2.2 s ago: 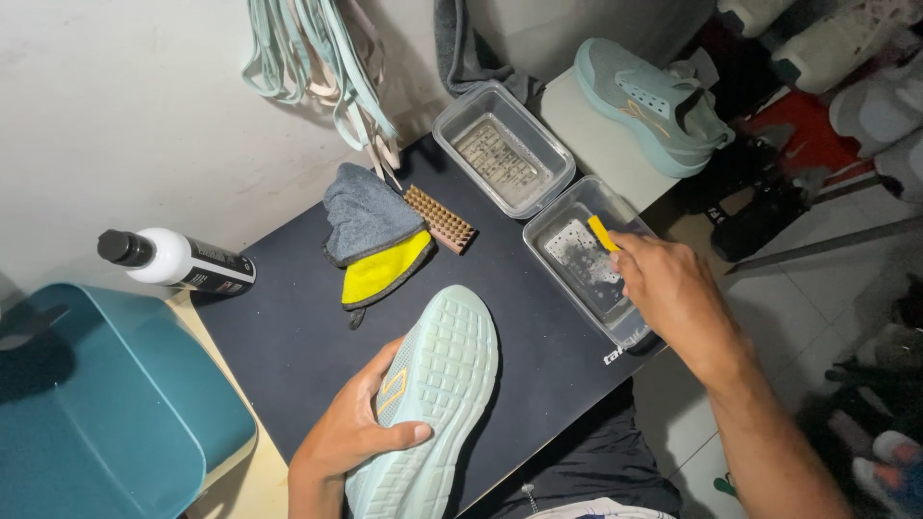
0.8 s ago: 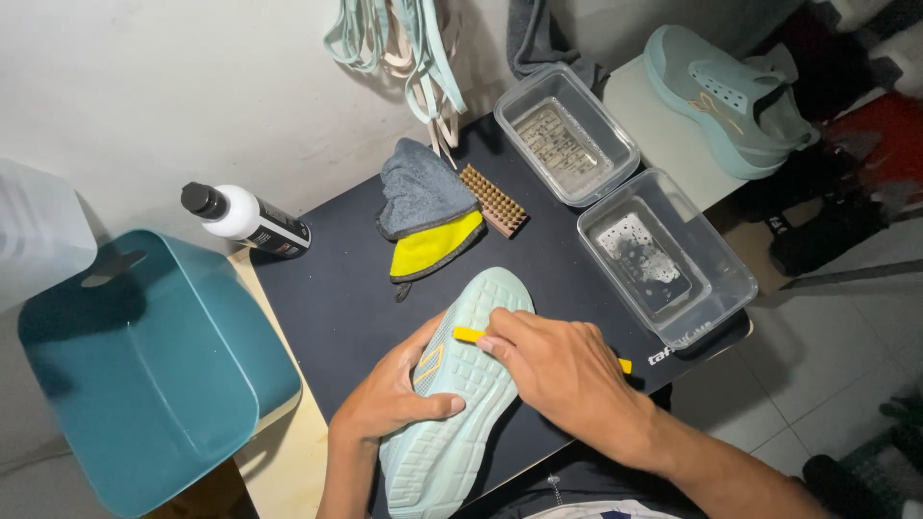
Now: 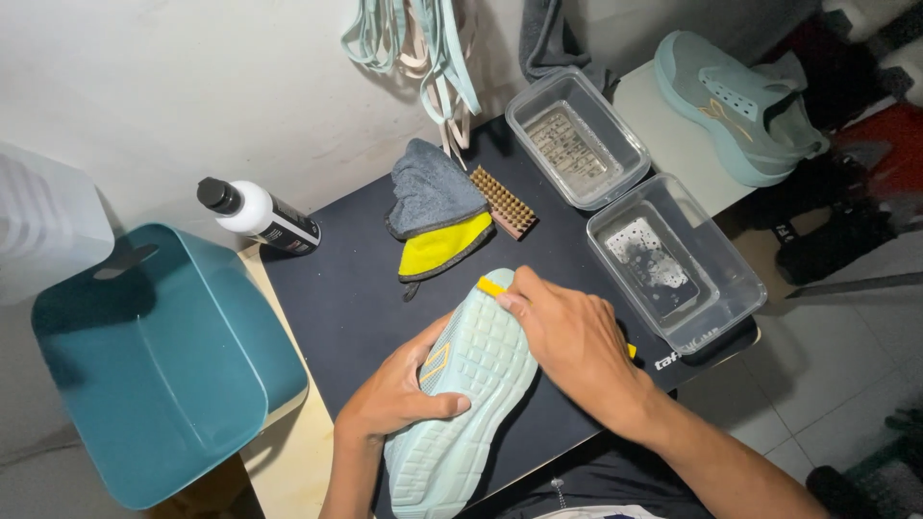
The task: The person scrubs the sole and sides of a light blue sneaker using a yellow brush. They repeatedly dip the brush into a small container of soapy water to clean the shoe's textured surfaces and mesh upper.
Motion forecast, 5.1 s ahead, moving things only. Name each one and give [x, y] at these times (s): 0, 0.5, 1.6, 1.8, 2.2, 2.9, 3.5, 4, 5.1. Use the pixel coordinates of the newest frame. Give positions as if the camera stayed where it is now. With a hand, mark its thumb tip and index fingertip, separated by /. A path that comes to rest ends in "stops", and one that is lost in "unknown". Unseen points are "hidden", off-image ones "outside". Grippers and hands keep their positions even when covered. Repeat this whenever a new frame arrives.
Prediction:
yellow long-handled brush: [555, 317] [553, 337] [571, 326] [573, 346] [577, 337] [577, 356] [564, 343] [547, 370] [544, 329]
left hand: [470, 398]/[481, 308] [469, 397]/[478, 307] [463, 398]/[476, 308] [460, 398]/[472, 312] [450, 394]/[468, 310] [447, 387]/[465, 303] [456, 395]/[466, 305] [458, 398]/[467, 303] [466, 408]/[472, 307]
right hand: [507, 297]/[534, 310] [502, 325]/[529, 333] [544, 310]/[558, 320] [539, 341]/[554, 352] [544, 324]/[562, 335] [532, 343]/[557, 347] [516, 329]/[549, 335] [493, 364]/[523, 373] [499, 314]/[519, 325]

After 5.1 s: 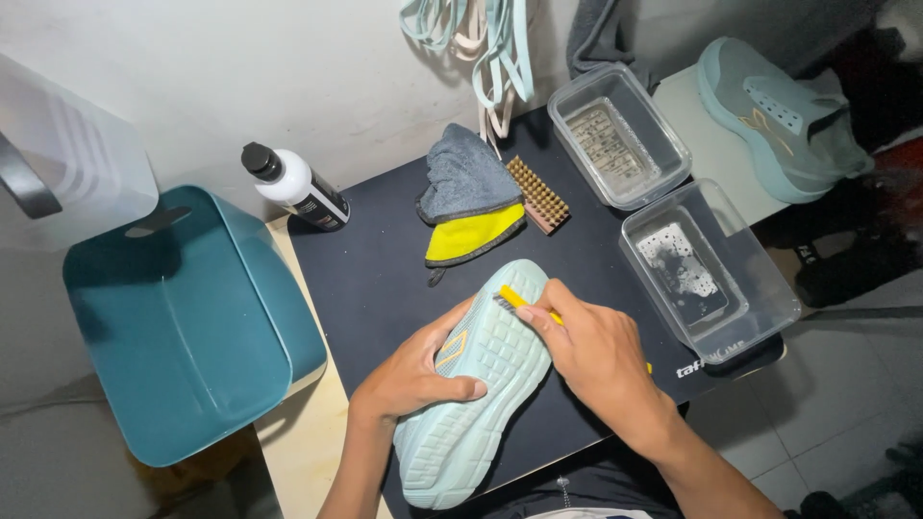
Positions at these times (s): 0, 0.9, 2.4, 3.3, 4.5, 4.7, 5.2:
light blue sneaker: [472, 381] [473, 386] [483, 385] [508, 385] [490, 392] [497, 405] [505, 417]
yellow long-handled brush: [574, 329] [576, 334] [601, 292] [635, 280] [591, 337] [603, 342] [623, 356]
left hand: [492, 400]/[502, 300] [490, 392]/[503, 295] [484, 408]/[499, 300] [507, 439]/[507, 331] [547, 362]/[458, 247] [521, 365]/[478, 265] [531, 372]/[482, 296]
right hand: [529, 309]/[547, 322] [529, 319]/[551, 330] [554, 276]/[569, 292] [612, 252]/[605, 273] [567, 322]/[556, 339] [578, 325]/[544, 324] [584, 341]/[571, 335]

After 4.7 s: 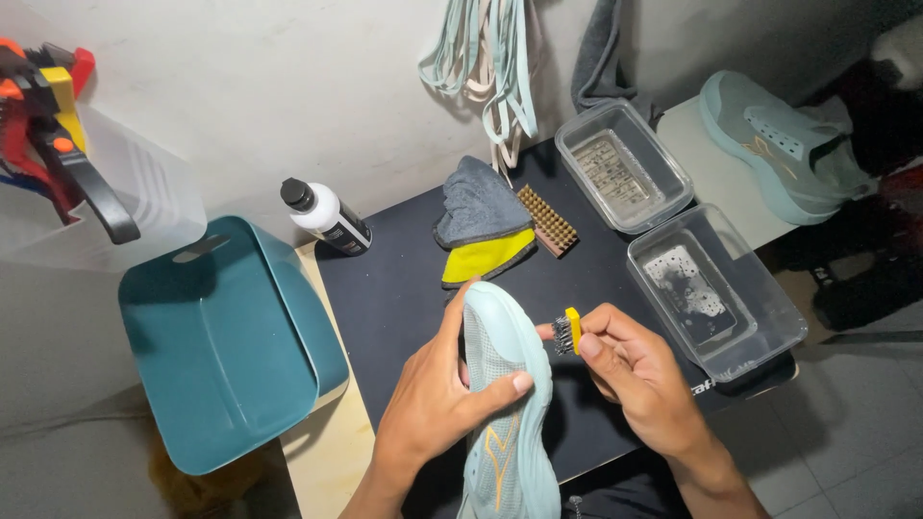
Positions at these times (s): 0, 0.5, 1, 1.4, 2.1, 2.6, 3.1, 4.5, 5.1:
light blue sneaker: [505, 415] [513, 427] [503, 407] [487, 401] [461, 399] [483, 407] [496, 407] [503, 412] [466, 380]
yellow long-handled brush: [606, 356] [625, 369] [602, 360] [580, 416] [563, 419] [574, 345] [597, 360] [606, 397] [625, 388]
left hand: [526, 376]/[487, 284] [536, 383]/[491, 313] [500, 322]/[485, 303] [465, 306]/[465, 297] [466, 311]/[467, 279] [494, 336]/[505, 281] [481, 361]/[502, 311] [435, 477]/[385, 419] [422, 461]/[399, 412]
right hand: [581, 339]/[550, 340] [587, 355]/[576, 350] [558, 346]/[551, 343] [530, 409]/[528, 407] [523, 427]/[519, 419] [514, 355]/[540, 273] [534, 365]/[578, 285] [573, 373]/[615, 320] [614, 351]/[601, 289]

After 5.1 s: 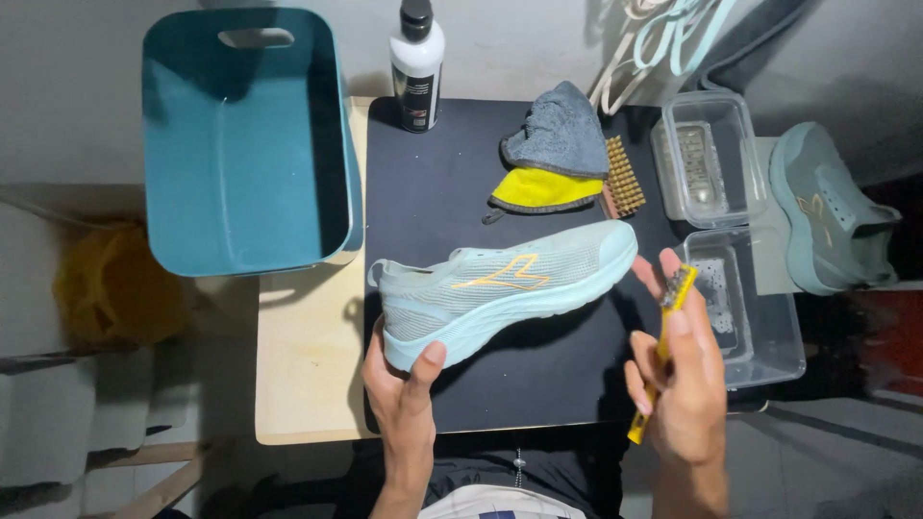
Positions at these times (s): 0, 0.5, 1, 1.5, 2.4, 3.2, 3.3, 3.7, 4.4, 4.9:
light blue sneaker: [498, 291] [493, 292] [495, 291] [504, 279] [510, 296] [508, 288] [507, 292] [508, 289] [522, 300] [524, 299]
yellow long-handled brush: [662, 350] [781, 343] [744, 324] [767, 330] [550, 368] [589, 340] [537, 381] [618, 335] [675, 280] [546, 333]
left hand: [437, 347]/[405, 300] [444, 350]/[400, 300] [447, 359]/[391, 301] [464, 352]/[385, 303] [484, 377]/[396, 327] [479, 371]/[389, 319] [475, 371]/[398, 318] [480, 372]/[398, 318] [487, 388]/[398, 328] [494, 383]/[406, 332]
right hand: [678, 310]/[671, 254] [776, 320]/[774, 297] [740, 310]/[742, 291] [741, 317]/[763, 294] [523, 358]/[525, 360] [564, 323]/[567, 317] [507, 371]/[507, 359] [588, 313]/[596, 307] [628, 289]/[605, 289] [509, 349]/[478, 354]

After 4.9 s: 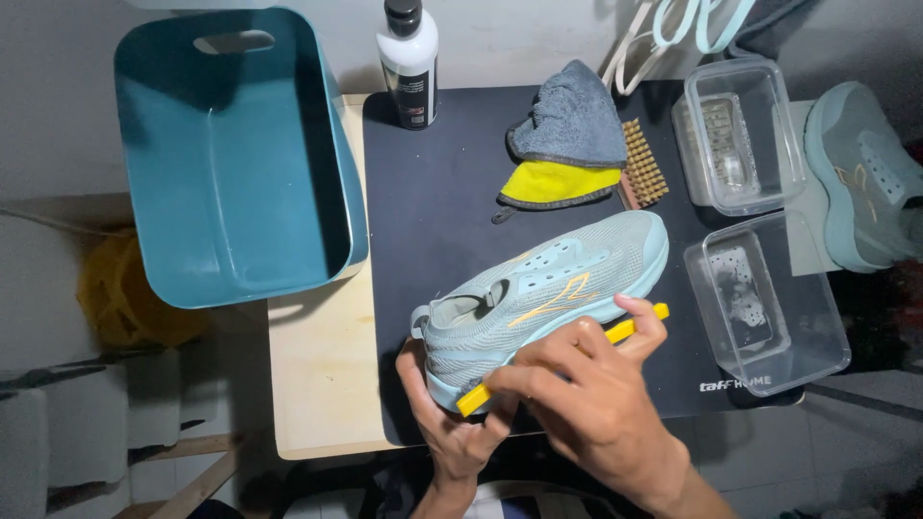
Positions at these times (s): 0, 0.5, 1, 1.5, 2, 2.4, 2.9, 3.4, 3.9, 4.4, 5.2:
yellow long-handled brush: [565, 356] [586, 333] [627, 334] [610, 362] [623, 337] [622, 319] [546, 389] [591, 338] [581, 351] [599, 347] [612, 336]
left hand: [511, 397]/[418, 345] [513, 401]/[418, 351] [510, 401]/[429, 338] [511, 404]/[435, 339] [509, 403]/[423, 342] [507, 401]/[411, 352] [508, 404]/[429, 346] [494, 399]/[410, 344] [498, 398]/[419, 343] [490, 405]/[401, 358] [482, 401]/[394, 353]
right hand: [526, 377]/[492, 380] [555, 356]/[521, 356] [590, 338]/[561, 342] [577, 370]/[546, 369] [588, 349]/[555, 347] [586, 331]/[554, 334] [492, 404]/[469, 397] [541, 343]/[522, 350] [533, 357]/[515, 368] [550, 347]/[528, 354] [560, 327]/[557, 345]

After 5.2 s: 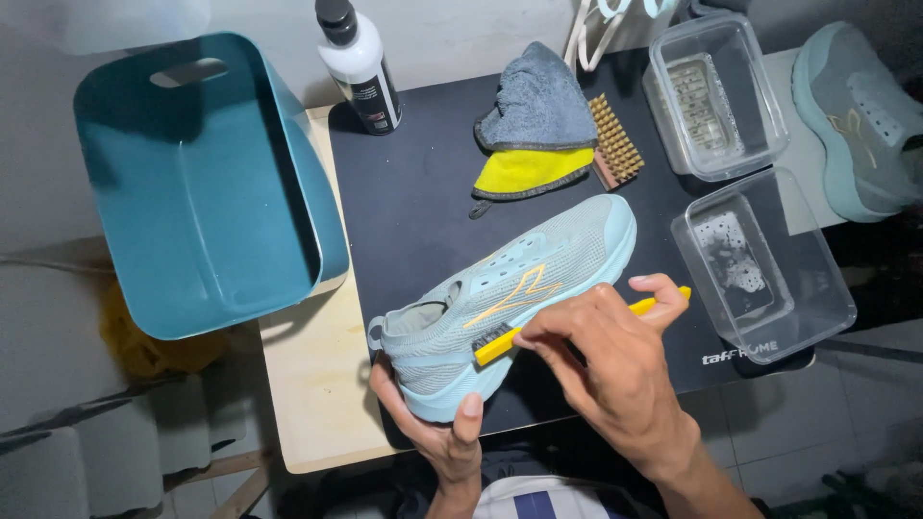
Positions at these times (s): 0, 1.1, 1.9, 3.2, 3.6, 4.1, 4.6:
light blue sneaker: [505, 306] [500, 314] [503, 310] [482, 310] [480, 306] [489, 313] [499, 315]
yellow long-handled brush: [583, 324] [659, 284] [737, 244] [775, 294] [755, 285] [801, 285] [686, 273]
left hand: [471, 400]/[382, 362] [458, 405]/[374, 370] [462, 402]/[377, 367] [442, 393]/[367, 354] [441, 393]/[363, 356] [448, 395]/[368, 359] [461, 397]/[379, 353]
right hand: [531, 320]/[527, 339] [597, 297]/[612, 312] [672, 247]/[694, 262] [766, 285]/[755, 257] [747, 281]/[727, 263] [777, 277]/[780, 257] [613, 301]/[619, 302]

